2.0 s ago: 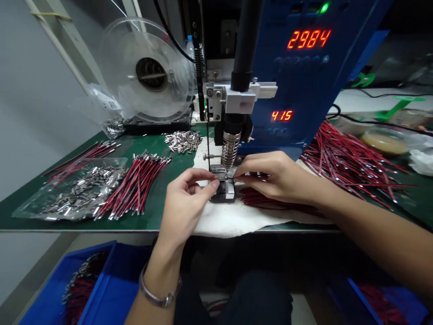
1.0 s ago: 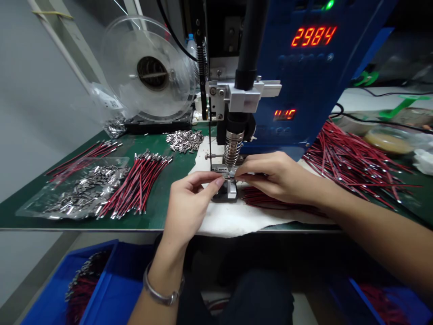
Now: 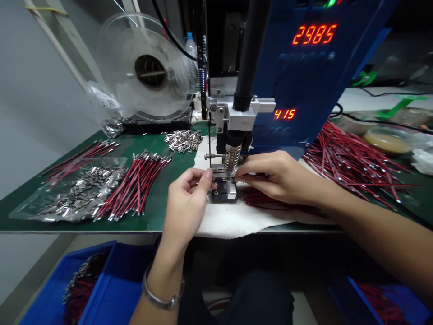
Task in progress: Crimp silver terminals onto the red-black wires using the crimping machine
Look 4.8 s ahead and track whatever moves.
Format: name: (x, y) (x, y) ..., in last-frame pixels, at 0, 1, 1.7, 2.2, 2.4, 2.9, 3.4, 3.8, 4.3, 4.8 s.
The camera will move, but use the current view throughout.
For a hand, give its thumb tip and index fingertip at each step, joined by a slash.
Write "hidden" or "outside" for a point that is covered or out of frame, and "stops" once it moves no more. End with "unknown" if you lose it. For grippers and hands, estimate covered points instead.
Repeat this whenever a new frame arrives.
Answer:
red-black wire: (252, 175) (252, 178) (252, 178) (260, 178) (244, 206) (117, 176) (124, 178) hidden hidden hidden
small silver terminal: (227, 179) (227, 180) (228, 179) (232, 179) (216, 192) (129, 160) hidden hidden hidden hidden
red-black wire: hidden hidden hidden hidden hidden hidden hidden (261, 200) (256, 180) (254, 179)
right hand: (244, 180)/(238, 183) (245, 179)/(238, 185) (245, 179)/(239, 184) (252, 184)/(248, 187) (240, 210)/(237, 214) (273, 191)/(279, 190) (264, 211)/(267, 203) (267, 208)/(268, 211) (255, 189)/(257, 189) (248, 183)/(250, 185)

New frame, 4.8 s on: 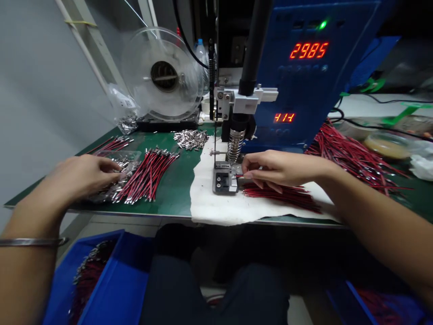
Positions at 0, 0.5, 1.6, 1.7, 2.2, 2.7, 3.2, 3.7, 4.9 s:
small silver terminal: hidden (128, 158) (212, 167) (216, 166) (225, 169) (226, 170) stops
left hand: (125, 174)/(119, 173) (126, 160)/(118, 166) (212, 167)/(211, 165) (215, 165)/(213, 163) (224, 170)/(223, 169) (225, 172)/(223, 170) (228, 171)/(227, 170) stops
right hand: (248, 177)/(250, 180) (245, 174)/(242, 176) (244, 174)/(239, 177) (244, 174)/(239, 176) (245, 176)/(238, 178) (241, 172)/(239, 175) (241, 172)/(242, 175) stops

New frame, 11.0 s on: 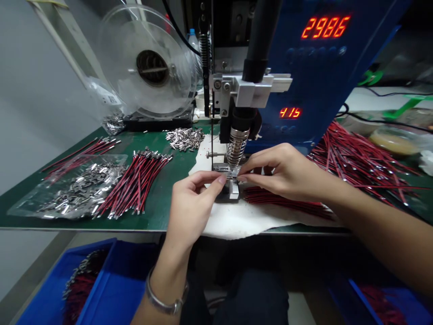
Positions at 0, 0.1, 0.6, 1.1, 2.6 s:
red-black wire: (256, 172) (256, 173) (256, 173) (256, 173) (221, 217)
small silver terminal: (229, 177) (227, 177) (227, 178) (230, 179) (195, 167)
left hand: (227, 178)/(224, 179) (226, 178)/(223, 179) (225, 177)/(223, 179) (213, 168)/(216, 184) (216, 210)/(217, 203)
right hand: (242, 180)/(237, 181) (242, 179)/(237, 182) (243, 181)/(236, 182) (243, 179)/(240, 181) (250, 207)/(242, 201)

